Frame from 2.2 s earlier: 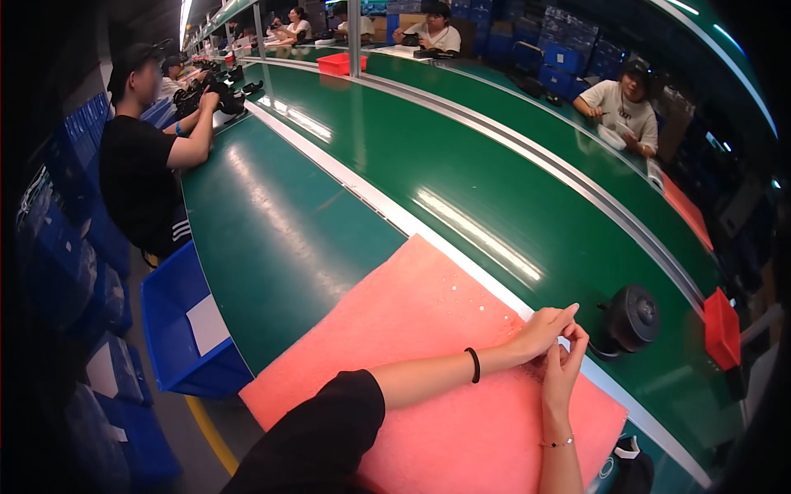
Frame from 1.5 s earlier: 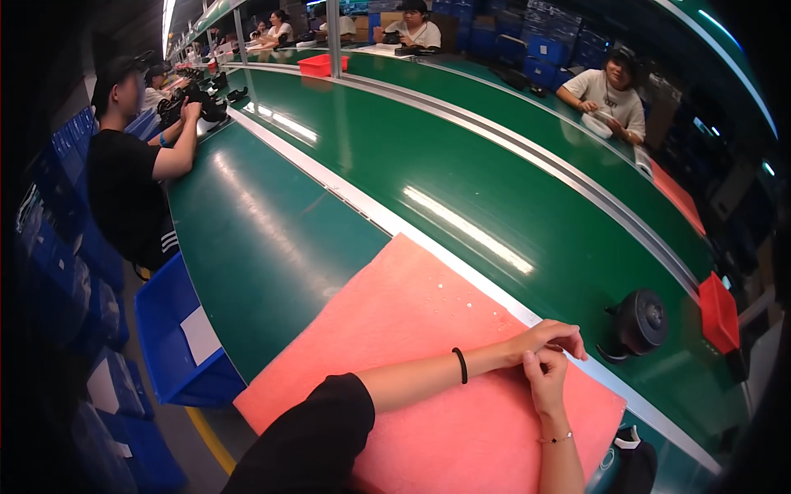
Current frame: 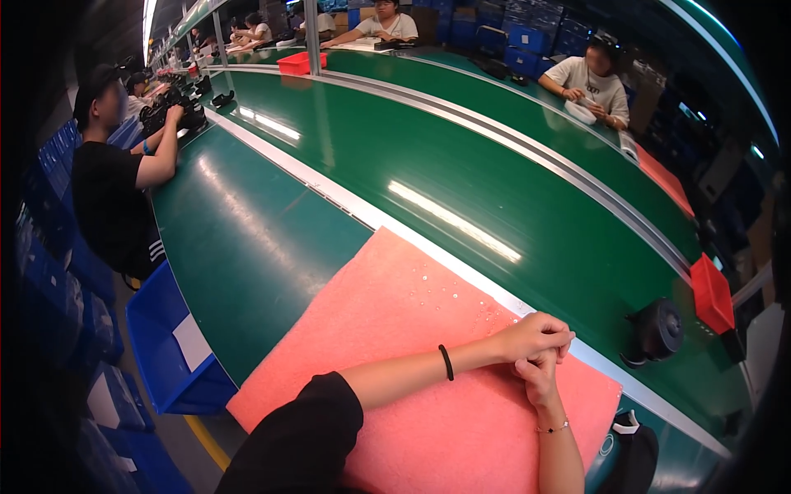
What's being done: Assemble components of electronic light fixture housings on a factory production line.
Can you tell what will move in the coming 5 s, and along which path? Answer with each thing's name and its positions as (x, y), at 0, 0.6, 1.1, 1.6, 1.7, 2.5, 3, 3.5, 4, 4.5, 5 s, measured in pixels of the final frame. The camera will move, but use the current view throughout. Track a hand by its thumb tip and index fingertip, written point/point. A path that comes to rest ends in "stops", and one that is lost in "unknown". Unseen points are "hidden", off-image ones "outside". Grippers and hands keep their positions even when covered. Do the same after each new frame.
left hand: (574, 333)/(555, 355) (567, 328)/(556, 348) (558, 307)/(551, 357) (562, 317)/(552, 354) (562, 313)/(553, 351) (563, 311)/(549, 347) (564, 309)/(543, 356) (561, 304)/(547, 347) (554, 308)/(547, 342) (553, 315)/(544, 344) (553, 315)/(544, 343)
right hand: (513, 364)/(517, 369) (506, 365)/(505, 368) (487, 360)/(514, 375) (498, 359)/(508, 380) (496, 362)/(508, 382) (519, 352)/(523, 377) (517, 355)/(523, 377) (516, 356)/(525, 374) (522, 350)/(522, 371) (515, 349)/(507, 373) (512, 348)/(503, 373)

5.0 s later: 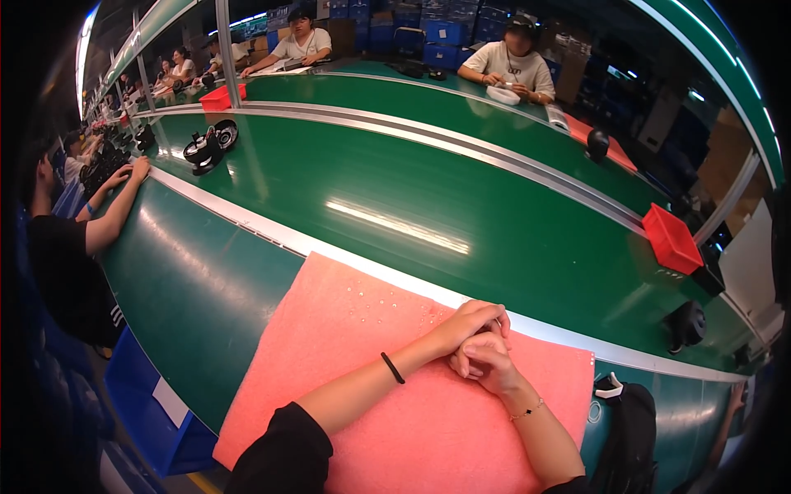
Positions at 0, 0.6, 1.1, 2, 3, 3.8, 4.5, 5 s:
left hand: (502, 304)/(501, 333) (498, 309)/(496, 333) (496, 309)/(497, 333) (496, 314)/(498, 335) (498, 313)/(502, 334) (504, 316)/(505, 336) (523, 342)/(524, 359) (518, 330)/(520, 351)
right hand: (466, 347)/(464, 372) (465, 340)/(482, 369) (465, 338)/(481, 367) (463, 339)/(462, 375) (466, 340)/(466, 376) (486, 332)/(481, 364) (483, 372)/(470, 348) (464, 383)/(466, 360)

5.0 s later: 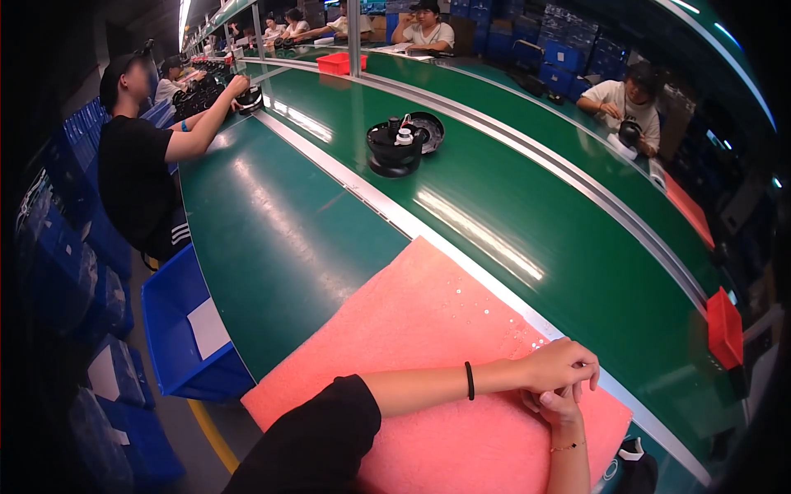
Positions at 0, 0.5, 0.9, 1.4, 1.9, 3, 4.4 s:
black round light housing with wired lid: (402, 143) (402, 143) (402, 143) (421, 146) (425, 151) (512, 216) (490, 415)
left hand: (592, 368)/(585, 386) (588, 368)/(581, 383) (587, 365)/(581, 381) (437, 168)/(403, 158) (424, 163)/(403, 171) (462, 167)/(462, 178) (440, 429)/(413, 400)
right hand: (534, 399)/(540, 380) (554, 381)/(538, 389) (550, 376)/(534, 390) (521, 361)/(510, 390) (514, 359)/(503, 388) (536, 357)/(540, 328) (527, 414)/(532, 381)

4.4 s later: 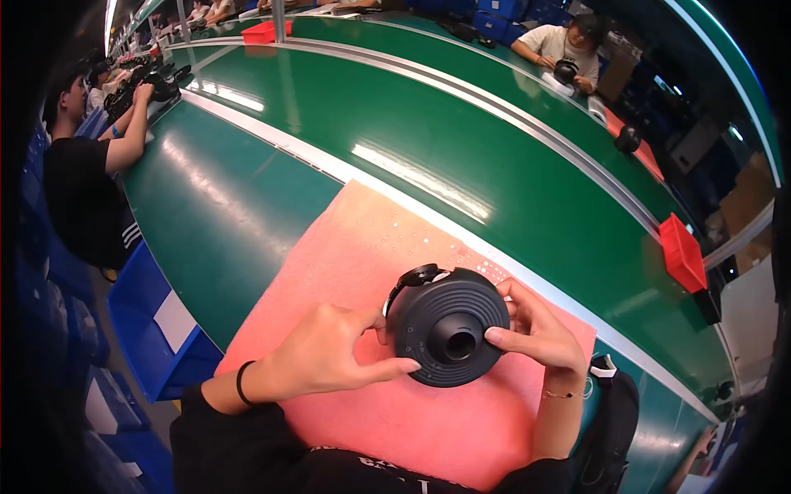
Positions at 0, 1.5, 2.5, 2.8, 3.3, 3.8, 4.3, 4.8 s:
black round light housing with wired lid: (449, 326) (484, 329) (572, 336) (615, 329) (630, 280) (601, 246) (643, 277) (643, 277)
left hand: (410, 357)/(381, 334) (422, 327)/(373, 331) (454, 362)/(463, 277) (459, 327)/(466, 248) (467, 200)/(478, 188) (522, 220)/(518, 210) (517, 282)/(520, 279) (514, 291)/(514, 288)
right hand: (491, 332)/(490, 302) (452, 344)/(453, 306) (483, 331)/(503, 280) (501, 317)/(535, 247) (514, 283)/(560, 227) (562, 247)/(562, 234) (531, 257)/(522, 250) (521, 269)/(508, 271)

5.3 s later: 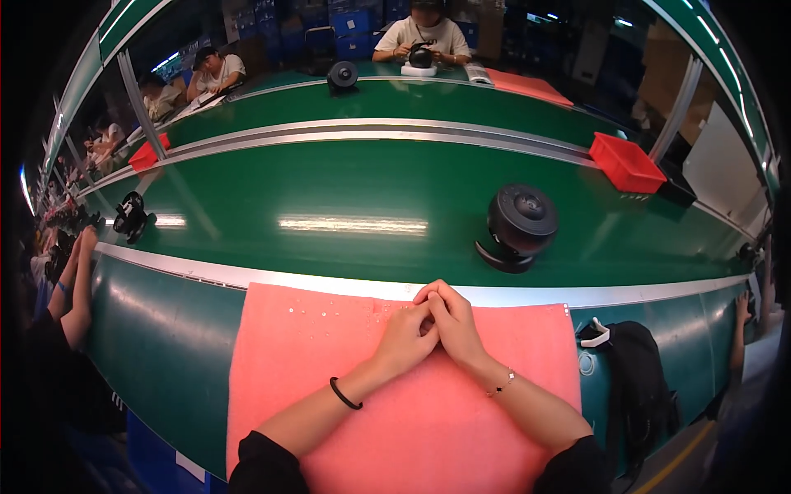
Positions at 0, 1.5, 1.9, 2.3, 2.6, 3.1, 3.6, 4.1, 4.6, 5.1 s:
left hand: (440, 325)/(440, 317) (467, 369)/(456, 330) (477, 384)/(465, 333) (476, 386)/(463, 336) (476, 385)/(462, 335) (476, 387)/(468, 349) (475, 381)/(469, 348) (474, 382)/(465, 346) (474, 384)/(463, 344) (474, 388)/(461, 339)
right hand: (432, 295)/(421, 304) (442, 305)/(425, 298) (442, 304)/(426, 297) (441, 311)/(423, 303) (439, 314)/(422, 305) (422, 333)/(391, 317) (417, 336)/(388, 323) (417, 333)/(391, 325) (421, 333)/(396, 325) (416, 317)/(410, 309)

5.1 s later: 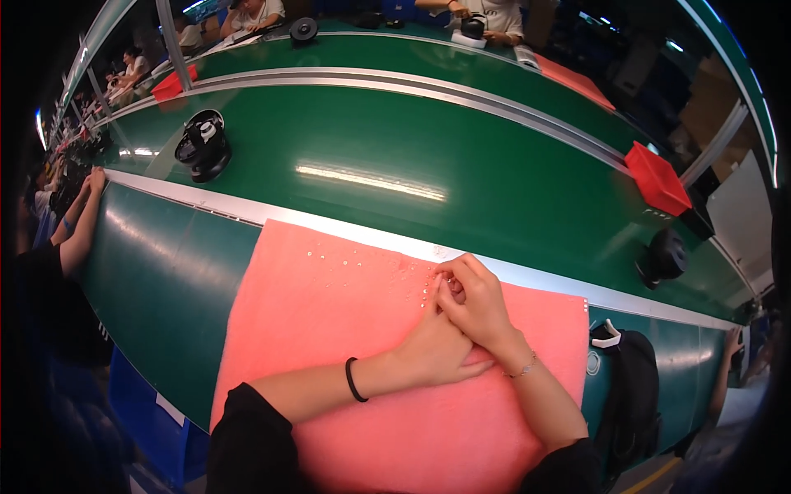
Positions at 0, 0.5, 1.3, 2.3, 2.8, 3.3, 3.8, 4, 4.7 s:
black round light housing with wired lid: (204, 144) (204, 144) (204, 144) (204, 144) (255, 144) (344, 166) (374, 202) (378, 205) (354, 285)
left hand: (488, 365)/(483, 314) (486, 364)/(475, 315) (485, 365)/(479, 315) (308, 159)/(312, 157) (249, 150)/(256, 159) (284, 125)/(289, 144) (304, 136)/(309, 162) (306, 137)/(310, 167) (333, 182)/(337, 200)
right hand: (446, 284)/(441, 274) (443, 283)/(447, 276) (443, 284)/(443, 279) (444, 273)/(439, 261) (436, 278)/(431, 270) (435, 298)/(406, 270) (459, 296)/(430, 269) (448, 295)/(427, 274) (487, 368)/(479, 367)

